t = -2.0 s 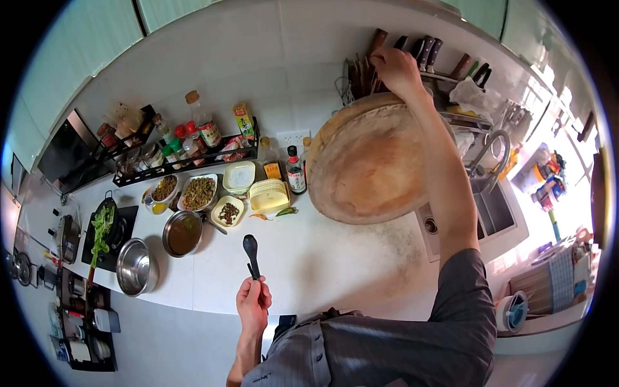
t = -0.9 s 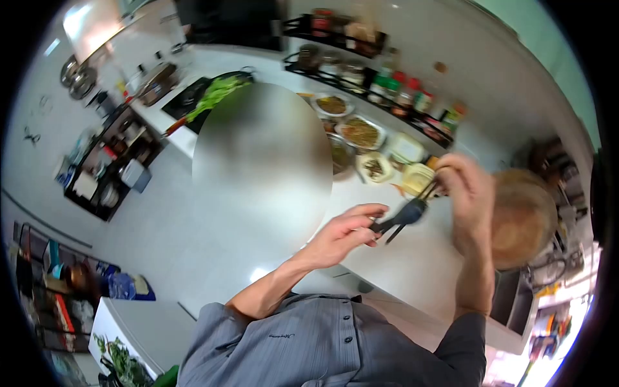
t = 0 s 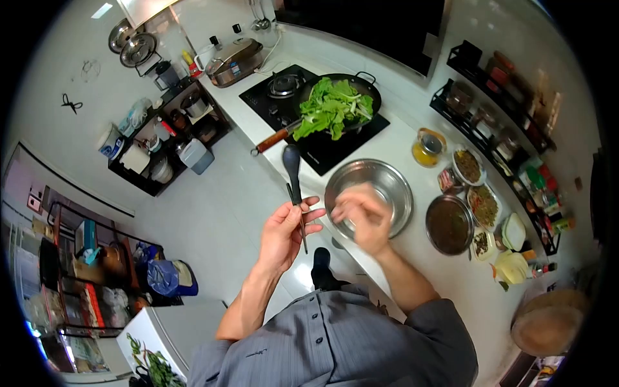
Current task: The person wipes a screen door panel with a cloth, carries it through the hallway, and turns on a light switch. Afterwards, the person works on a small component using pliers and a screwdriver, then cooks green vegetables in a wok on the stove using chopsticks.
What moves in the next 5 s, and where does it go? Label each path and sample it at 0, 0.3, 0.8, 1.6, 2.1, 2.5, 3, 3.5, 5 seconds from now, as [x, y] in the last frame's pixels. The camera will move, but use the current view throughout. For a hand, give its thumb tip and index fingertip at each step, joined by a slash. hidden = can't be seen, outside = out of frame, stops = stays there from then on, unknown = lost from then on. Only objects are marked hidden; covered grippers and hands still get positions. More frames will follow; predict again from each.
black plastic spoon: [294, 178] [278, 142] [262, 109] [280, 111] [278, 116] [277, 115] [280, 117] stops
pair of dark chopsticks: [396, 138] [364, 100] [345, 103] [336, 88] [329, 102] [310, 86] [370, 82] [348, 85] [330, 86]
left hand: [295, 206]/[308, 207] [277, 163]/[287, 165] [257, 124]/[264, 129] [269, 122]/[270, 126] [266, 128]/[270, 132] [266, 128]/[269, 132] [270, 131]/[271, 136] stops
right hand: [351, 202]/[345, 197] [381, 97]/[375, 98] [351, 100]/[348, 101] [348, 81]/[348, 85] [328, 93]/[328, 97] [320, 78]/[320, 81] [381, 74]/[381, 79] [358, 79]/[358, 82] [338, 83]/[338, 83]

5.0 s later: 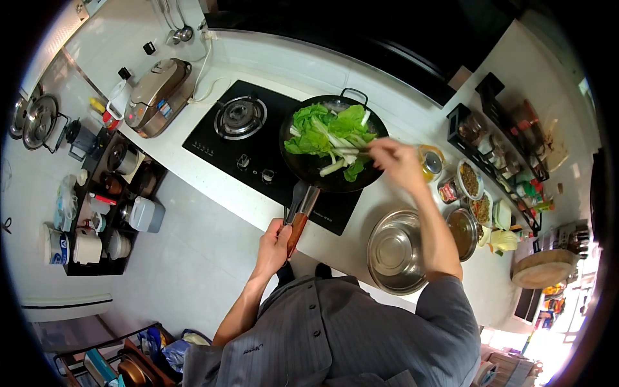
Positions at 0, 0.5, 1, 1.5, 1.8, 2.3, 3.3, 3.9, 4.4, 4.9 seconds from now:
pair of dark chopsticks: [362, 151] [370, 129] [350, 174] [332, 171] [365, 110] [327, 118] [360, 125] [339, 176] [323, 143] [333, 157]
leafy green vegetables: [330, 136] [329, 144] [327, 150] [327, 141] [328, 145] [327, 151] [326, 147] [326, 154] [324, 151] [331, 148]
right hand: [375, 148]/[371, 144] [383, 121]/[379, 123] [354, 180]/[353, 173] [338, 171]/[337, 167] [379, 100]/[375, 104] [337, 96]/[334, 102] [355, 112]/[353, 115] [342, 177]/[339, 174] [329, 140]/[328, 142] [345, 159]/[342, 154]

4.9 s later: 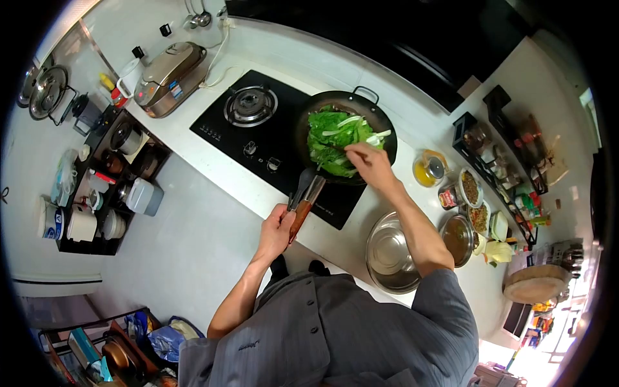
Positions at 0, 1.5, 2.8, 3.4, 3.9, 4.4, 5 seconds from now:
pair of dark chopsticks: [342, 149] [374, 162] [356, 159] [354, 144] [336, 151] [373, 139] [399, 127]
right hand: [354, 152]/[351, 147] [388, 161]/[385, 162] [363, 158]/[362, 157] [372, 123]/[369, 130] [354, 140]/[351, 144] [383, 133]/[379, 135] [407, 127]/[403, 130]

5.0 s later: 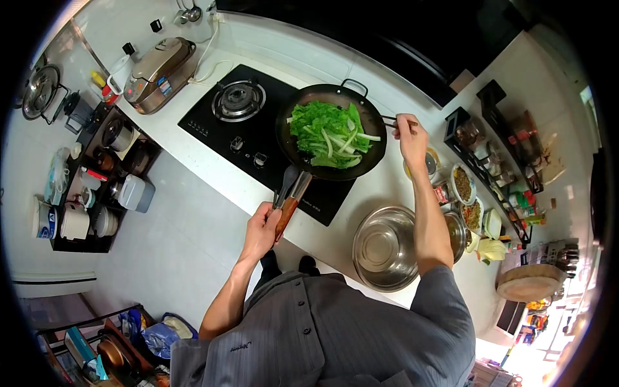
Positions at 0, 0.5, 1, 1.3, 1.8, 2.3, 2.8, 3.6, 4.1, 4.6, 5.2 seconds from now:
pair of dark chopsticks: [388, 121] [359, 155] [365, 124] [351, 125] [366, 106] [325, 140] [359, 127] [338, 133] [338, 145] [366, 141] [356, 151]
leafy green vegetables: [330, 134] [323, 136] [327, 133] [324, 135] [326, 135] [320, 136] [327, 135] [319, 142] [322, 138] stops
right hand: [396, 122]/[391, 125] [369, 142]/[367, 146] [372, 115]/[366, 118] [375, 115]/[368, 118] [374, 98]/[368, 103] [334, 134]/[332, 137] [376, 118]/[371, 122] [348, 128]/[345, 131] [349, 140]/[347, 142] [376, 132]/[372, 136] [371, 152]/[368, 152]

